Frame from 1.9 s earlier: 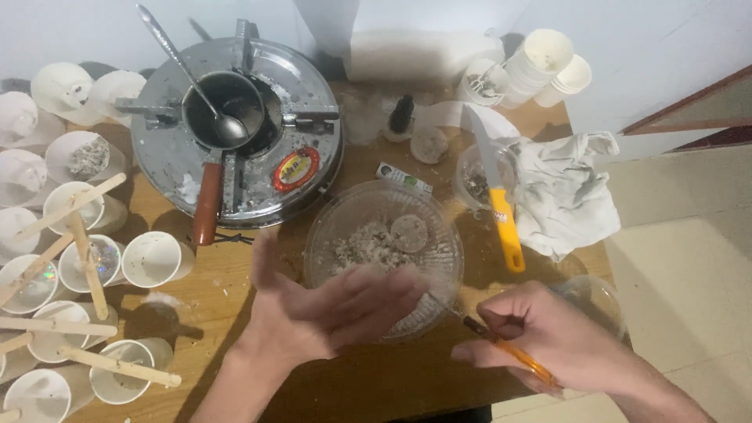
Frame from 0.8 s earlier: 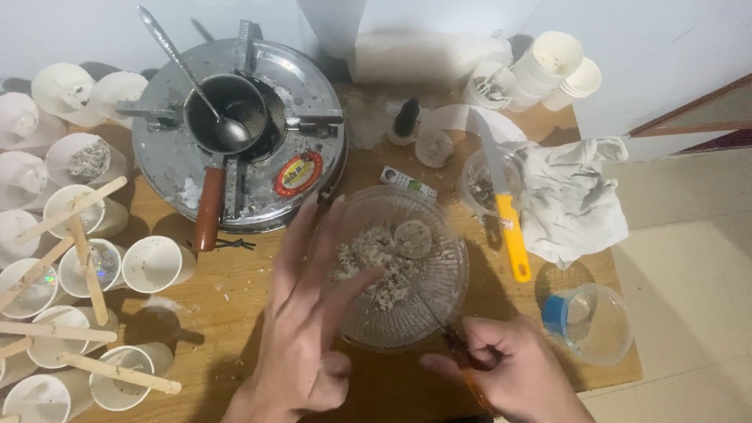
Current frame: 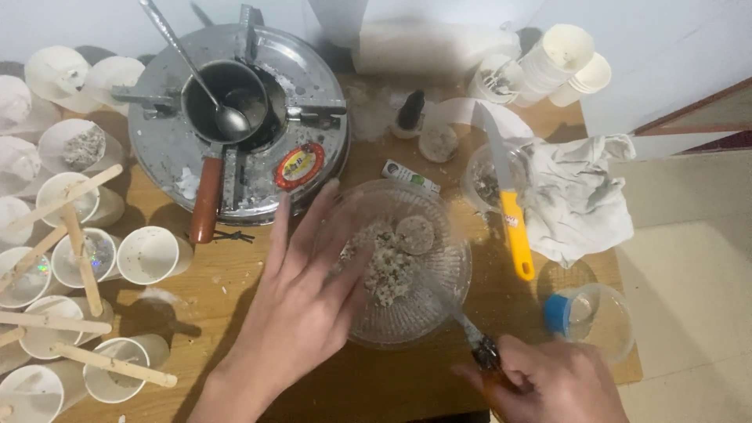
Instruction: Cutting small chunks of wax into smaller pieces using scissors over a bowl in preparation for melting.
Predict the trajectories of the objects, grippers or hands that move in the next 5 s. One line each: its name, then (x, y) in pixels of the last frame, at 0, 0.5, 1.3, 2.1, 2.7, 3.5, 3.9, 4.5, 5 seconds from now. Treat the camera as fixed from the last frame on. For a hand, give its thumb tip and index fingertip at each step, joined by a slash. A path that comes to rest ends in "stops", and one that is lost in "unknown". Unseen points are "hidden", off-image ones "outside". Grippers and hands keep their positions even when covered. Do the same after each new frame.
orange-handled scissors: (479, 344) (469, 333) (481, 292) (473, 284) (413, 261) (441, 260) (421, 247) (413, 257) (492, 295)
left hand: (359, 275)/(367, 253) (404, 286)/(383, 251) (400, 340)/(360, 277) (356, 279)/(338, 277) (326, 267)/(320, 240) (320, 260)/(321, 238) (319, 263)/(319, 242) (321, 267)/(312, 239) (328, 264)/(310, 300)
right hand: (464, 370)/(524, 384) (444, 360)/(513, 370) (512, 303)/(544, 310) (541, 275)/(537, 297) (485, 241)/(489, 298) (499, 217)/(524, 257) (467, 218)/(512, 279) (457, 232)/(497, 282) (558, 294)/(546, 288)

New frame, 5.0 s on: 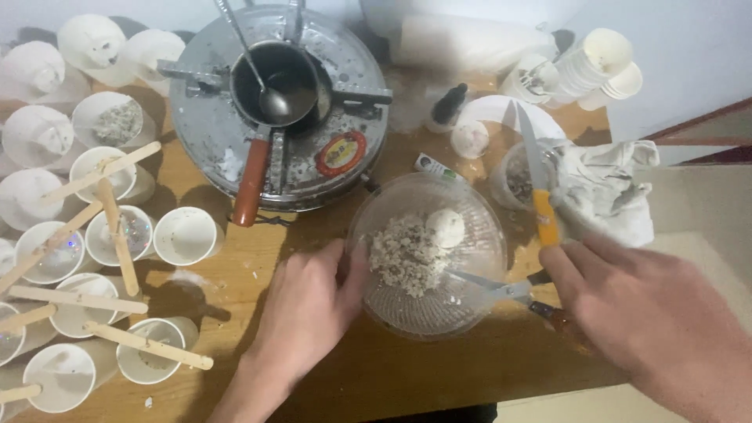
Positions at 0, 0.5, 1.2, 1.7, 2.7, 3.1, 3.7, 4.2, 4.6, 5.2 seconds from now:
orange-handled scissors: (519, 290) (467, 280) (478, 307) (494, 327) (445, 326) (473, 322) (472, 319) (468, 323) (464, 313) (459, 306)
clear plastic bowl of wax pieces: (427, 255) (441, 261) (428, 246) (424, 237) (442, 250) (433, 246) (431, 247) (435, 251) (439, 255) (441, 257)
left hand: (363, 252)/(342, 286) (359, 289)/(358, 251) (350, 283)/(343, 247) (350, 282)/(344, 245) (373, 283)/(366, 255) (358, 282)/(356, 253) (364, 284)/(353, 255) (368, 284)/(353, 260) (368, 288)/(361, 261) (373, 290)/(363, 263)
right hand: (585, 291)/(576, 285) (488, 321)/(524, 340) (495, 345)/(524, 355) (493, 363)/(540, 376) (467, 363)/(475, 343) (461, 378)/(511, 343) (465, 363)/(513, 345) (477, 355)/(506, 351) (512, 353)/(496, 330) (518, 336)/(495, 324)

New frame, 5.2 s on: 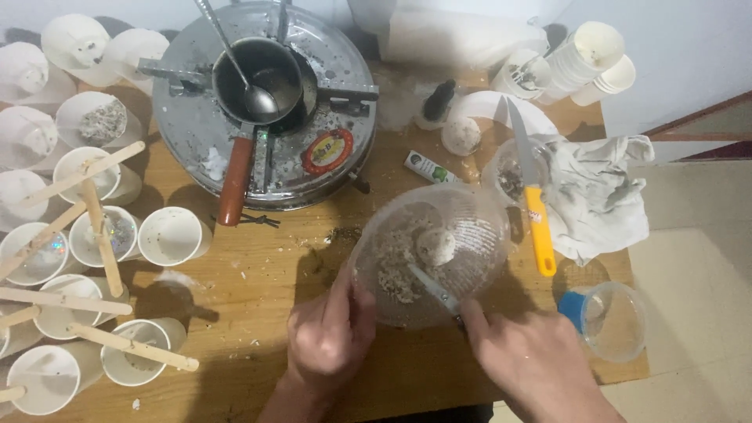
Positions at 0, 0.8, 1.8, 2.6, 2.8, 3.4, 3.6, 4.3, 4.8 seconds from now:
orange-handled scissors: (451, 304) (473, 288) (444, 303) (468, 323) (474, 334) (460, 327) (471, 324) stops
left hand: (361, 290)/(350, 263) (369, 297)/(362, 258) (368, 292)/(364, 263) (364, 288)/(355, 258) (363, 284)/(352, 261) (365, 294)/(355, 261) (367, 295)/(356, 263) (370, 287)/(355, 281) (364, 294)/(354, 264)
right hand: (511, 333)/(487, 322) (473, 304)/(522, 295) (443, 331)/(474, 328) (460, 358)/(489, 331) (456, 378)/(514, 355) (465, 350)/(497, 335) (463, 363)/(518, 327) (471, 370)/(522, 331) (481, 356)/(521, 331)

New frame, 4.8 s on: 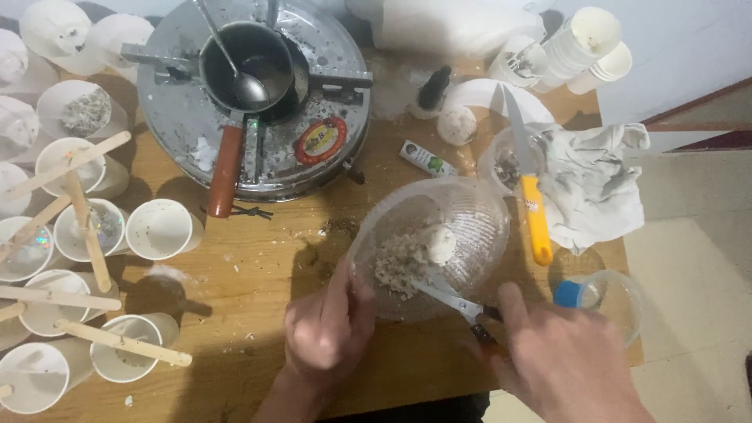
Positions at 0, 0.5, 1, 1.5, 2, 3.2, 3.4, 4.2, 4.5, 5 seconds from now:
orange-handled scissors: (472, 313) (464, 299) (450, 310) (445, 314) (441, 309) (451, 292) (452, 289) (454, 292) (454, 291) (464, 309)
clear plastic bowl of wax pieces: (430, 248) (429, 249) (422, 248) (419, 244) stops
left hand: (360, 285)/(349, 254) (358, 285)/(351, 255) (353, 282)/(346, 255) (353, 283)/(344, 253) (353, 282)/(342, 253) (352, 281)/(344, 251) (346, 279)/(330, 251) stops
right hand: (478, 345)/(518, 319) (506, 311)/(498, 293) (501, 342)/(484, 318) (471, 340)/(477, 321) (443, 334)/(476, 311) (500, 299)/(488, 290) (465, 303)/(493, 309) (466, 316)/(492, 298) (503, 310)/(486, 303) (457, 333)/(507, 325)

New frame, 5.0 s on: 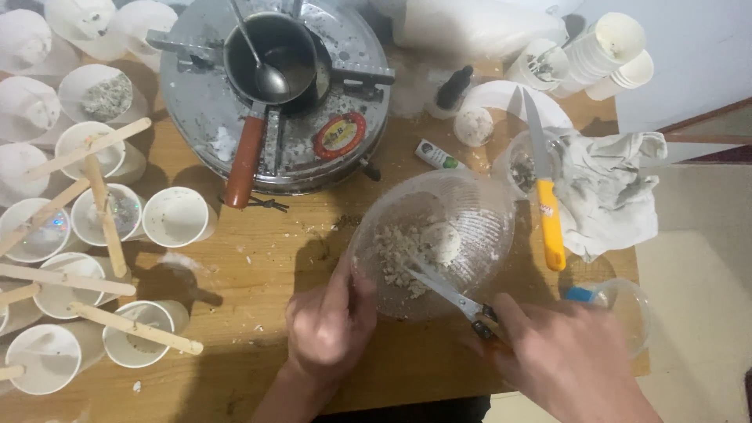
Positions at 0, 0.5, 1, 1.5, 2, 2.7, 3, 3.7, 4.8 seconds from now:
orange-handled scissors: (475, 313) (463, 309) (459, 307) (459, 306) (463, 307) (459, 305) (459, 305) (466, 304) (517, 317)
left hand: (360, 274)/(349, 250) (363, 276)/(354, 251) (369, 284)/(356, 249) (362, 276)/(357, 252) (362, 277)/(353, 250) (361, 274)/(349, 252) (356, 273)/(349, 250) (363, 271)/(358, 253) (426, 246)/(442, 246)
right hand: (467, 336)/(518, 331) (456, 336)/(494, 314) (456, 337)/(493, 313) (463, 335)/(491, 323) (455, 345)/(495, 318) (455, 336)/(490, 312) (454, 334)/(490, 308) (488, 319)/(505, 322) (502, 335)/(573, 364)

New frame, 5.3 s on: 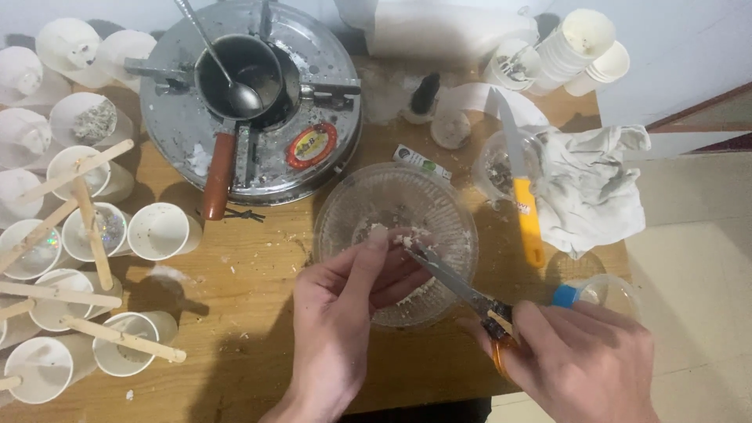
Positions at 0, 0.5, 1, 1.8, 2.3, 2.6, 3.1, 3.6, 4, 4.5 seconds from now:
orange-handled scissors: (486, 308) (480, 307) (475, 304) (478, 311) (478, 324) (499, 331) (497, 329) (505, 332) (501, 298) (436, 269)
clear plastic bowl of wax pieces: (396, 244) (396, 244) (396, 244) (396, 244) (396, 244) (396, 244) (383, 255) stops
left hand: (378, 237)/(413, 232) (392, 239)/(414, 237) (382, 236)/(408, 236) (407, 277)/(392, 223) (392, 267)/(432, 262) (366, 245)/(422, 226) (372, 258)/(395, 269) (395, 270)/(373, 286) (377, 254)/(352, 257) (336, 246)/(344, 229)
right hand: (472, 323)/(536, 346) (462, 319)/(530, 345) (461, 319)/(526, 343) (467, 344)/(523, 340) (476, 357)/(525, 350) (492, 364)/(546, 354) (484, 357)/(547, 356) (518, 361)/(549, 348) (533, 324)/(574, 309) (522, 257)/(512, 283)

